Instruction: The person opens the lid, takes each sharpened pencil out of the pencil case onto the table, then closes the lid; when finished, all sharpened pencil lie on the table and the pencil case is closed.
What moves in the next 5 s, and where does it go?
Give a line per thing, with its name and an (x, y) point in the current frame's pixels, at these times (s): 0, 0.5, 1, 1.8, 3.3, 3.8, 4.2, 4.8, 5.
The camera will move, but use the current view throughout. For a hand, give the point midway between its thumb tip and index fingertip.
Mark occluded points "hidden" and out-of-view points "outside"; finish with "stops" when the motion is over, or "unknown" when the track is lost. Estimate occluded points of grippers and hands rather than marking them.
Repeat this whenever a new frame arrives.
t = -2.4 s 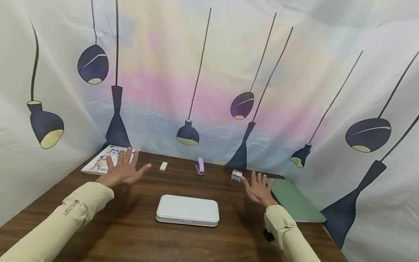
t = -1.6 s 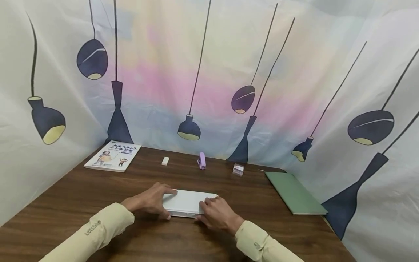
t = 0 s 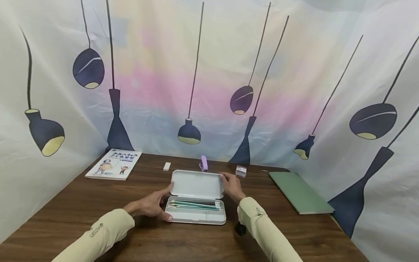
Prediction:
green pencil: (196, 207) (196, 207) (197, 206) (217, 181) (250, 207) (258, 207) stops
right hand: (214, 175) (209, 200) (213, 210) (231, 189) (264, 211) (214, 205) (211, 209) stops

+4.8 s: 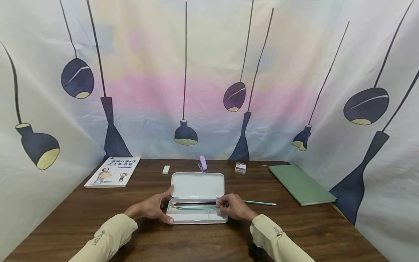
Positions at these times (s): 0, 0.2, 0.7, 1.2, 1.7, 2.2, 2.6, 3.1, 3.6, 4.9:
green pencil: (196, 207) (196, 208) (201, 196) (222, 186) (250, 194) (253, 202) (258, 202) stops
right hand: (213, 211) (212, 210) (216, 199) (236, 192) (265, 199) (269, 204) (261, 198) (219, 203) (210, 208) (213, 208)

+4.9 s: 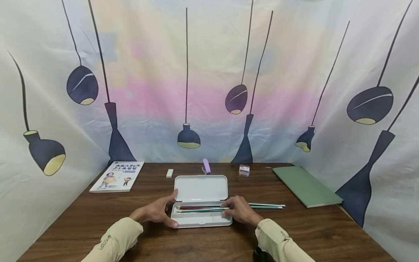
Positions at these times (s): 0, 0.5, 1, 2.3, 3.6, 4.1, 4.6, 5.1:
green pencil: (203, 210) (205, 197) (208, 193) (261, 203) stops
green pencil: hidden (202, 212) (202, 212) (202, 212) (202, 212) (203, 211) (205, 209) (210, 194)
right hand: (217, 211) (219, 198) (222, 194) (273, 205) (219, 207) (216, 213) (218, 207) (225, 193)

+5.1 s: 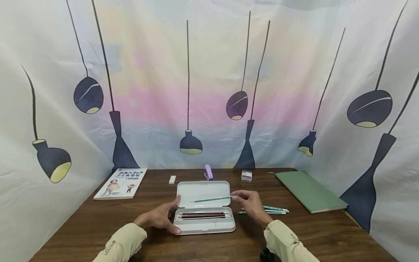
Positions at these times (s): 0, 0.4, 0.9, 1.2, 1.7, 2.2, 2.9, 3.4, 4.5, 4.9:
green pencil: (212, 199) (220, 194) (254, 196) (260, 203) (260, 211) (263, 210) stops
dark green pencil: (203, 214) (203, 214) (203, 214) (203, 214) (203, 214) (203, 214) (203, 214) (204, 216) (218, 196) (248, 196)
right hand: (227, 198) (236, 193) (269, 198) (276, 204) (276, 208) (241, 200) (219, 215) (219, 217) (235, 196) (263, 199)

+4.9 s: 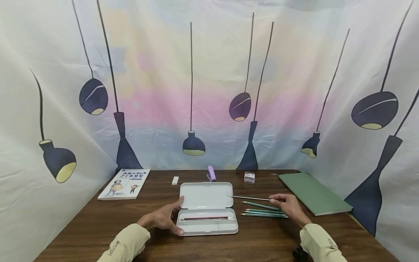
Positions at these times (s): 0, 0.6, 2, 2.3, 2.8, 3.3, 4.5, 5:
dark green pencil: (251, 198) (263, 206) stops
red pencil: (206, 218) (206, 218) (207, 218) (206, 220) (211, 207) (217, 206) (260, 210) (265, 211)
right hand: (266, 200) (278, 212) (221, 221) (223, 221) (224, 208) (230, 205) (276, 212) (255, 204)

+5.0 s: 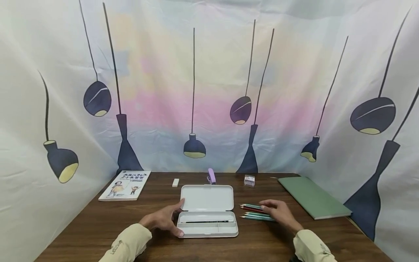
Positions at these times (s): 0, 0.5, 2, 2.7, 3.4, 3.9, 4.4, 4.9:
black pencil: (207, 222) (208, 222) (221, 200) (253, 198) (264, 210) stops
right hand: (255, 206) (222, 221) (234, 201) (262, 201) (277, 215) (261, 208) (221, 220) (222, 226)

